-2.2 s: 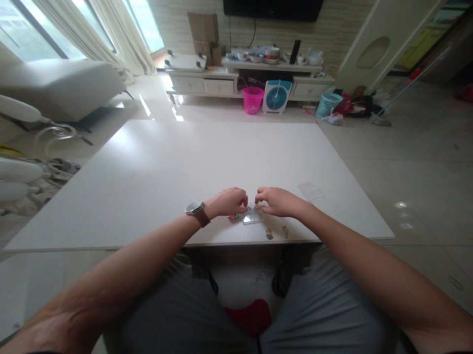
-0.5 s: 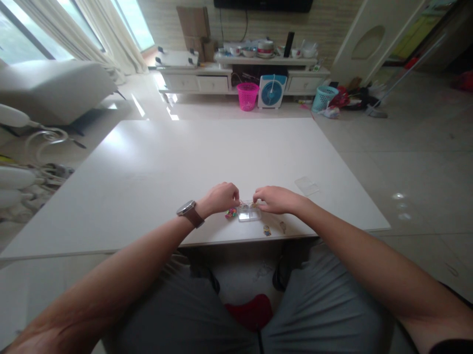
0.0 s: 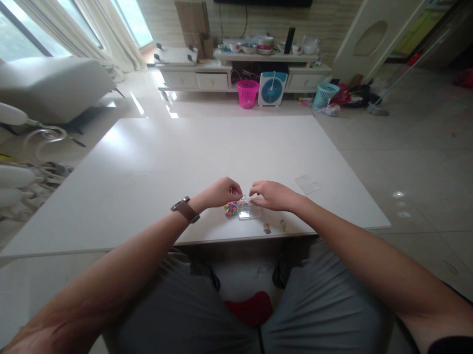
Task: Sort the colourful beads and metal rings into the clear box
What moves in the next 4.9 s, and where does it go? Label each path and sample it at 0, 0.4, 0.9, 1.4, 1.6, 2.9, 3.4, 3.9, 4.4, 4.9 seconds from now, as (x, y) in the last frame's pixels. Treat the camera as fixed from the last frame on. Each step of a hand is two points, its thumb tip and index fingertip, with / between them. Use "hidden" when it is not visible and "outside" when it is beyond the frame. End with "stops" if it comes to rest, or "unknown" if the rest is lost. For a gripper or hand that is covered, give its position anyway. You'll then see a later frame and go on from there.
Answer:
left hand: (241, 197)/(241, 200) (241, 196)/(242, 200) (238, 202)/(239, 204) (238, 202)/(239, 204) (238, 198)/(239, 200) (237, 195)/(241, 196) (235, 193)/(239, 195) (231, 193)/(234, 196) (243, 202)/(244, 202) (241, 202)/(242, 204)
right hand: (252, 201)/(250, 199) (254, 198)/(254, 201) (255, 201)/(256, 202) (257, 200)/(257, 199) (258, 198)/(257, 198) (257, 203)/(253, 204) (260, 203)/(256, 206) (262, 202)/(258, 206) (258, 204)/(256, 206) (257, 203)/(257, 205)

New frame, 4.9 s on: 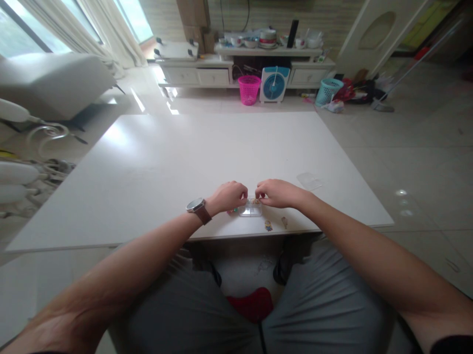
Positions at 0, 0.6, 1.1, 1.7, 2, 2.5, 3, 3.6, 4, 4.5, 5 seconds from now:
clear plastic compartment box: (251, 208) (251, 208) (251, 208) (251, 208) (251, 208) (251, 208) (253, 206) (255, 202) stops
yellow bead: hidden hidden hidden hidden hidden hidden hidden (228, 203) (229, 202) (238, 199) (248, 204)
left hand: (243, 200)/(244, 202) (249, 197)/(249, 199) (244, 192)/(247, 194) (243, 192)/(246, 193) (243, 192)/(246, 194) (238, 191)/(240, 192) (231, 202)/(233, 199) (225, 204)/(227, 204) (226, 205)/(228, 206) (235, 197)/(237, 200) (246, 201)/(244, 205)
right hand: (260, 200)/(259, 203) (255, 196)/(256, 199) (257, 198)/(258, 200) (258, 198)/(253, 198) (260, 201)/(255, 203) (261, 199)/(259, 201) (263, 213)/(254, 199) (264, 208)/(255, 194) stops

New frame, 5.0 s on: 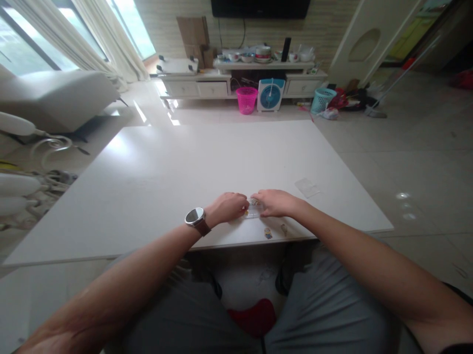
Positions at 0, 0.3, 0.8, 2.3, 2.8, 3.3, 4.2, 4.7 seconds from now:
orange bead: hidden hidden hidden (230, 207) (245, 206) (246, 208) stops
left hand: (243, 209)/(242, 213) (240, 212)/(241, 216) (242, 215)/(246, 217) (227, 208)/(228, 209) (240, 209)/(244, 211) (243, 211)/(244, 214) stops

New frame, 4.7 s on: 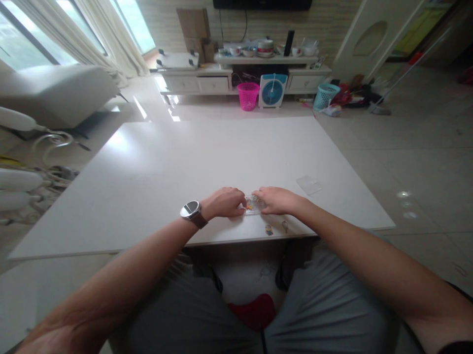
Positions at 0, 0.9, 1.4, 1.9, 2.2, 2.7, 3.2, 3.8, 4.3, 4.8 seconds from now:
left hand: (242, 209)/(246, 209) (229, 204)/(231, 207) (229, 207)/(230, 210) (236, 200)/(238, 203) (245, 207)/(246, 210) (244, 210)/(247, 213) (242, 212)/(247, 215) (237, 204)/(238, 207) (233, 204)/(234, 207) (233, 202)/(233, 206)

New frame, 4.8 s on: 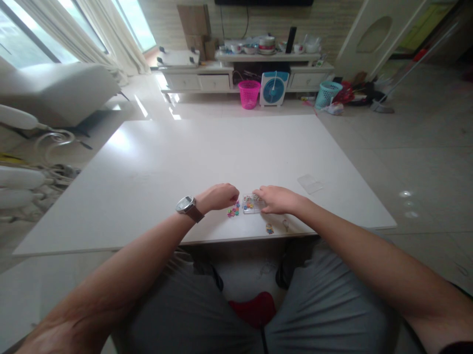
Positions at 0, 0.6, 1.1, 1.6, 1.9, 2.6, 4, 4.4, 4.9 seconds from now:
purple bead: (238, 201) (243, 204) (248, 207) (247, 207) hidden hidden hidden hidden hidden
left hand: (233, 200)/(234, 204) (248, 206)/(249, 209) (245, 208)/(245, 211) (244, 206)/(245, 210) (233, 196)/(234, 199) (238, 202)/(239, 203) (246, 208)/(247, 211) (241, 209)/(246, 211) (242, 209)/(245, 211)

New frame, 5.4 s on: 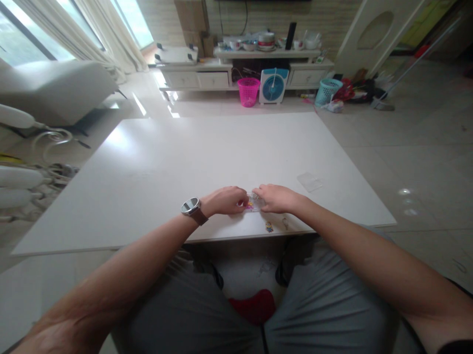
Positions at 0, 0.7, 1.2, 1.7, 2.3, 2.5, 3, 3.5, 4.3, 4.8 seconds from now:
left hand: (242, 207)/(244, 209) (236, 198)/(238, 200) (234, 203)/(235, 203) (234, 201)/(236, 202) (241, 204)/(248, 205) (241, 206)/(248, 208) (235, 198)/(237, 201) (232, 219)/(235, 209) (231, 211)/(233, 209) (228, 209)/(232, 206)

